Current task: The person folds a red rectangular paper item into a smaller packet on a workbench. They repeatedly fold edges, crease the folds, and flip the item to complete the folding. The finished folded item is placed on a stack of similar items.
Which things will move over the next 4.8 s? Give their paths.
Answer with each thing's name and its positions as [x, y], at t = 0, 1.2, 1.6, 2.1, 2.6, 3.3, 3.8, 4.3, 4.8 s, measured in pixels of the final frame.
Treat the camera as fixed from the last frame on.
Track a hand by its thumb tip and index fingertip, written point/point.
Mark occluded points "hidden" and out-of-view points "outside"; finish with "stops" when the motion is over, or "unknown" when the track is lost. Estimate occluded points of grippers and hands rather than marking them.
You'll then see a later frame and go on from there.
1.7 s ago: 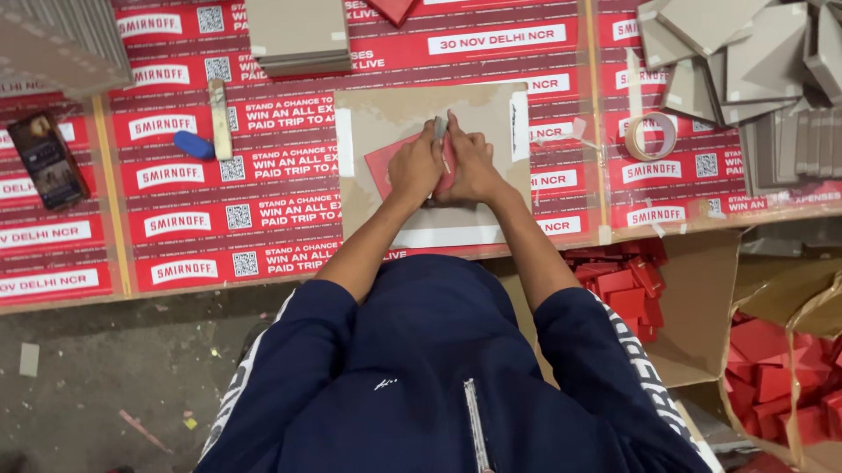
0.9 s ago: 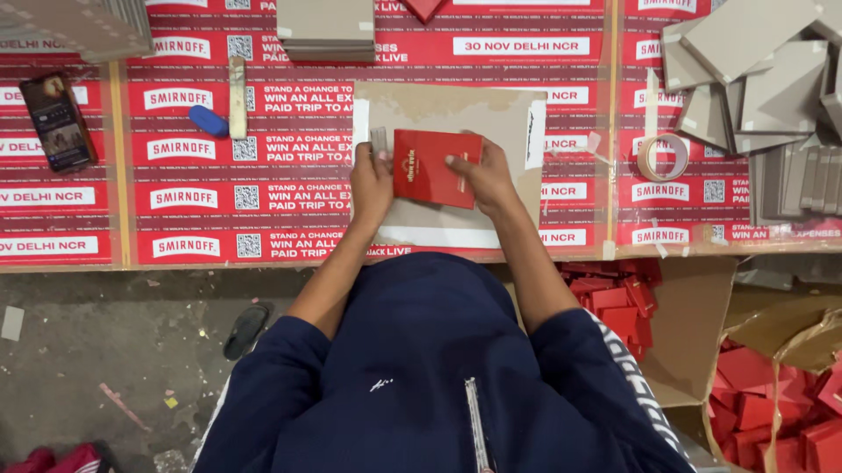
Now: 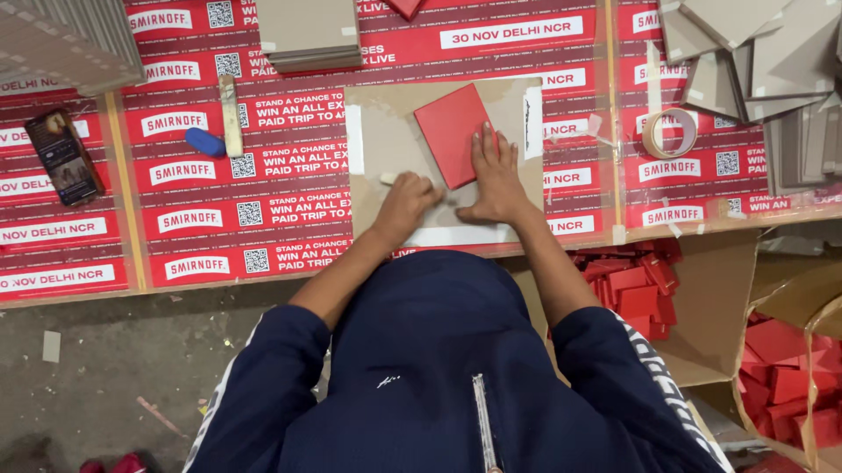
red box with gold lettering: [455, 134] [459, 215] [429, 184] [431, 177] [449, 199] [464, 234] [461, 235] [453, 240] [440, 246]
flat metal blade with taped handle: [413, 188] [340, 164] stops
left hand: [433, 204]/[444, 195] [438, 180]/[435, 172] [408, 162]/[397, 157] [400, 159]/[390, 154] [415, 176]/[402, 187] [434, 228]/[409, 243] [447, 231]/[428, 223] [465, 232]/[428, 222] [462, 232]/[443, 223]
right hand: [460, 213]/[479, 135] [506, 175]/[478, 165] [448, 191]/[463, 158] [460, 240]/[464, 220] [507, 196]/[483, 174] [510, 221]/[496, 203] [503, 222]/[491, 205] [481, 240]/[456, 216] [474, 224]/[455, 233]

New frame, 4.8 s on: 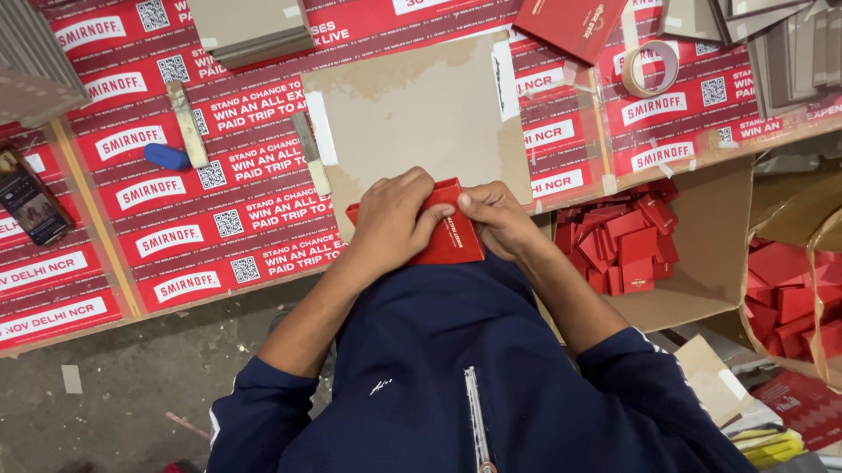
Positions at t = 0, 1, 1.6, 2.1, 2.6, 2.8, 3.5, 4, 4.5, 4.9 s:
red box with gold lettering: [428, 226] [428, 217] [435, 219] [503, 181] [723, 229] [707, 212] hidden hidden hidden hidden
red box with gold lettering: [570, 21] [570, 21] [570, 21] [570, 21] [570, 21] [570, 21] [554, 31] [486, 100] [445, 142] [444, 142]
flat metal blade with taped handle: [311, 155] [311, 155] [311, 155] [311, 155] [311, 155] [311, 155] [311, 155] [320, 147] [376, 134] [395, 144]
left hand: [450, 206]/[427, 199] [459, 194]/[435, 189] [464, 194]/[441, 192] [482, 147]/[478, 154] [478, 151]/[479, 154] [483, 155]/[482, 154] [454, 141]/[453, 133] [357, 151]/[317, 133] [387, 151]/[401, 133] [419, 156]/[433, 146]
right hand: [463, 194]/[444, 207] [471, 170]/[447, 187] [471, 231]/[462, 198] [515, 205]/[556, 154] [630, 263]/[622, 261] [594, 196]/[594, 192] [631, 52]/outside [510, 122]/[540, 81] [463, 153]/[486, 147] [461, 153]/[481, 153]

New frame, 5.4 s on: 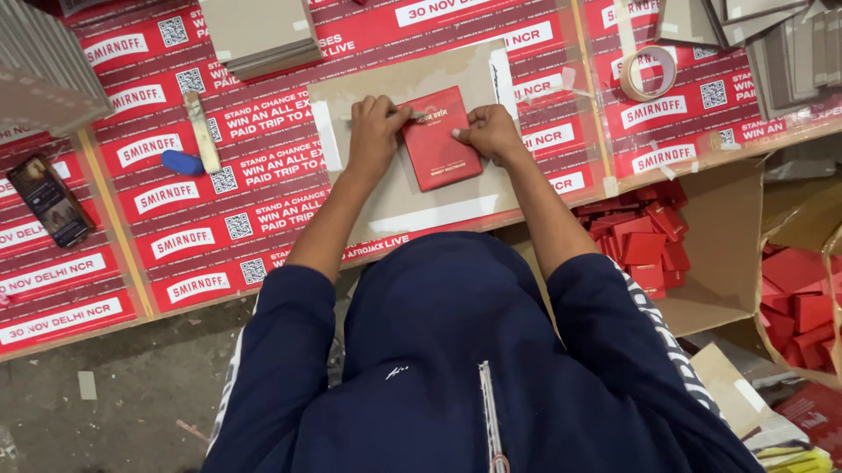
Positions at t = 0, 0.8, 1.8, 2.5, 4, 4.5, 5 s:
red box with gold lettering: [439, 138] [438, 135] [419, 136] [415, 130] [425, 107] stops
flat metal blade with taped handle: [392, 118] [394, 148] [419, 93] [439, 123] [372, 127] [427, 169] [364, 118]
left hand: [402, 119]/[418, 106] [410, 147]/[423, 136] [431, 94]/[426, 61] [457, 126]/[468, 112] [374, 133]/[382, 108] [435, 179]/[447, 159] [366, 122]/[367, 98]
right hand: [445, 129]/[453, 125] [444, 126]/[450, 123] [445, 124]/[436, 107] [506, 77]/[441, 108] [440, 107]/[443, 99] stops

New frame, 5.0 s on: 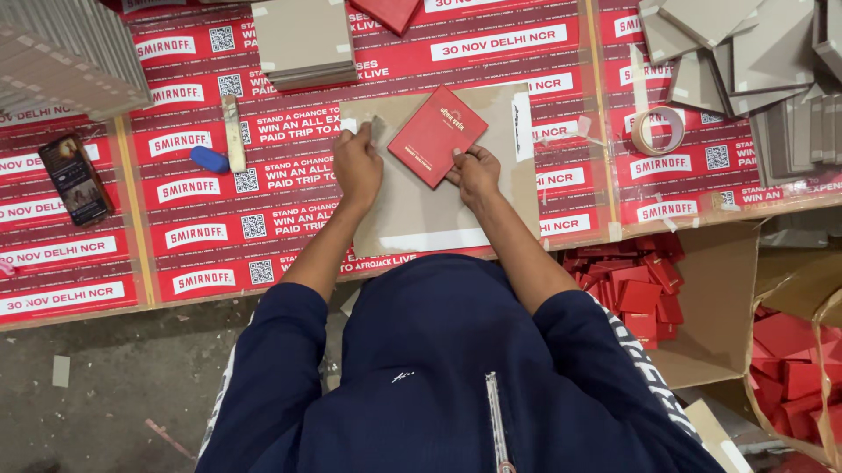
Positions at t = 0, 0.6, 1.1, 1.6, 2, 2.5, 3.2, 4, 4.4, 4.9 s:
red box with gold lettering: [437, 137] [463, 111] [450, 145] [454, 134] [449, 148] [452, 152] [455, 151] [454, 166] [452, 168] [442, 162]
flat metal blade with taped handle: [368, 135] [407, 207] [396, 135] [410, 161] [415, 173] [421, 179] [422, 182] [416, 105] [431, 113] [382, 143]
left hand: [371, 140]/[375, 118] [403, 211]/[414, 191] [399, 139]/[409, 121] [411, 172]/[427, 152] [421, 183]/[430, 168] [422, 177]/[420, 173] [427, 186]/[442, 178] [430, 99]/[446, 94] [448, 126]/[463, 117] [386, 150]/[403, 135]
right hand: [448, 136]/[452, 132] [471, 125]/[478, 121] [444, 199]/[446, 173] [458, 184]/[450, 160] [462, 182]/[465, 179] [484, 155]/[482, 137] [468, 139]/[478, 133] [464, 151]/[467, 137] [460, 152]/[462, 137] [452, 149]/[458, 139]

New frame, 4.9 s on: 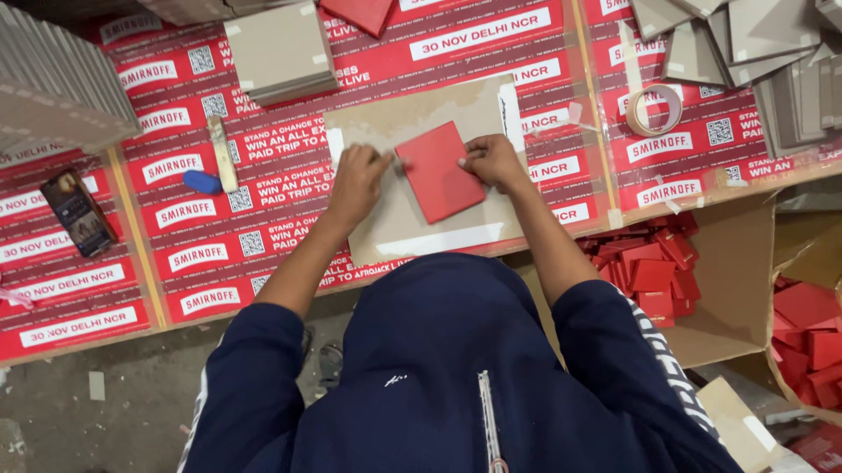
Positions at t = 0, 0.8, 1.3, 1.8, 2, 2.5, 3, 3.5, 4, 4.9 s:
red box with gold lettering: [441, 171] [411, 178] [403, 178] [400, 181] [401, 183] [394, 179] [403, 143] [407, 145] [398, 159] [397, 153]
flat metal blade with taped handle: [375, 160] [394, 160] [403, 208] [401, 144] [405, 123] [381, 232] [367, 177] [365, 171] [318, 154] [343, 171]
left hand: [381, 167]/[396, 150] [398, 166]/[411, 142] [427, 212]/[438, 202] [412, 153]/[436, 136] [409, 124]/[430, 105] [394, 238]/[406, 226] [375, 183]/[382, 162] [364, 175]/[373, 147] [320, 154]/[318, 138] [359, 184]/[370, 169]
right hand: [449, 156]/[455, 145] [454, 132]/[430, 157] [485, 111]/[423, 158] [478, 112]/[421, 157] [475, 115]/[418, 161] [412, 163]/[412, 161] [420, 148]/[423, 144] [421, 147]/[425, 144] [408, 204]/[401, 178] [405, 208]/[402, 188]

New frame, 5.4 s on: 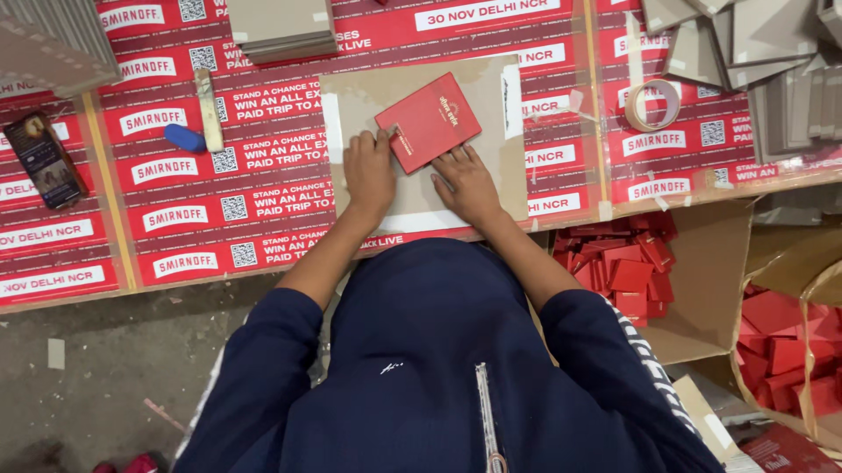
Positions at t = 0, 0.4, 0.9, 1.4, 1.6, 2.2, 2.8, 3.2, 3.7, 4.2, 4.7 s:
red box with gold lettering: [428, 122] [426, 130] [424, 132] [435, 139] [437, 138] [439, 143] [438, 149] [436, 136] [435, 139] [430, 138] [626, 226]
flat metal blade with taped handle: [379, 142] [437, 96] [422, 112] [421, 194] [435, 154] [423, 92] [391, 112] [421, 176] [369, 120] [379, 188] [367, 182]
left hand: [387, 158]/[394, 132] [454, 108]/[459, 82] [438, 116]/[449, 113] [419, 191]/[423, 179] [436, 157]/[438, 140] [435, 95]/[433, 82] [392, 107]/[387, 102] [423, 178]/[418, 169] [377, 122]/[383, 108] [381, 193]/[377, 193] [371, 181]/[365, 183]
right hand: [432, 176]/[429, 157] [429, 185]/[428, 169] [424, 194]/[423, 168] [483, 141]/[486, 123] [465, 161]/[495, 143] [455, 169]/[490, 155] [461, 164]/[482, 149] [427, 197]/[444, 166] [425, 193]/[444, 168] [424, 179]/[466, 125] [574, 235]/[652, 239]

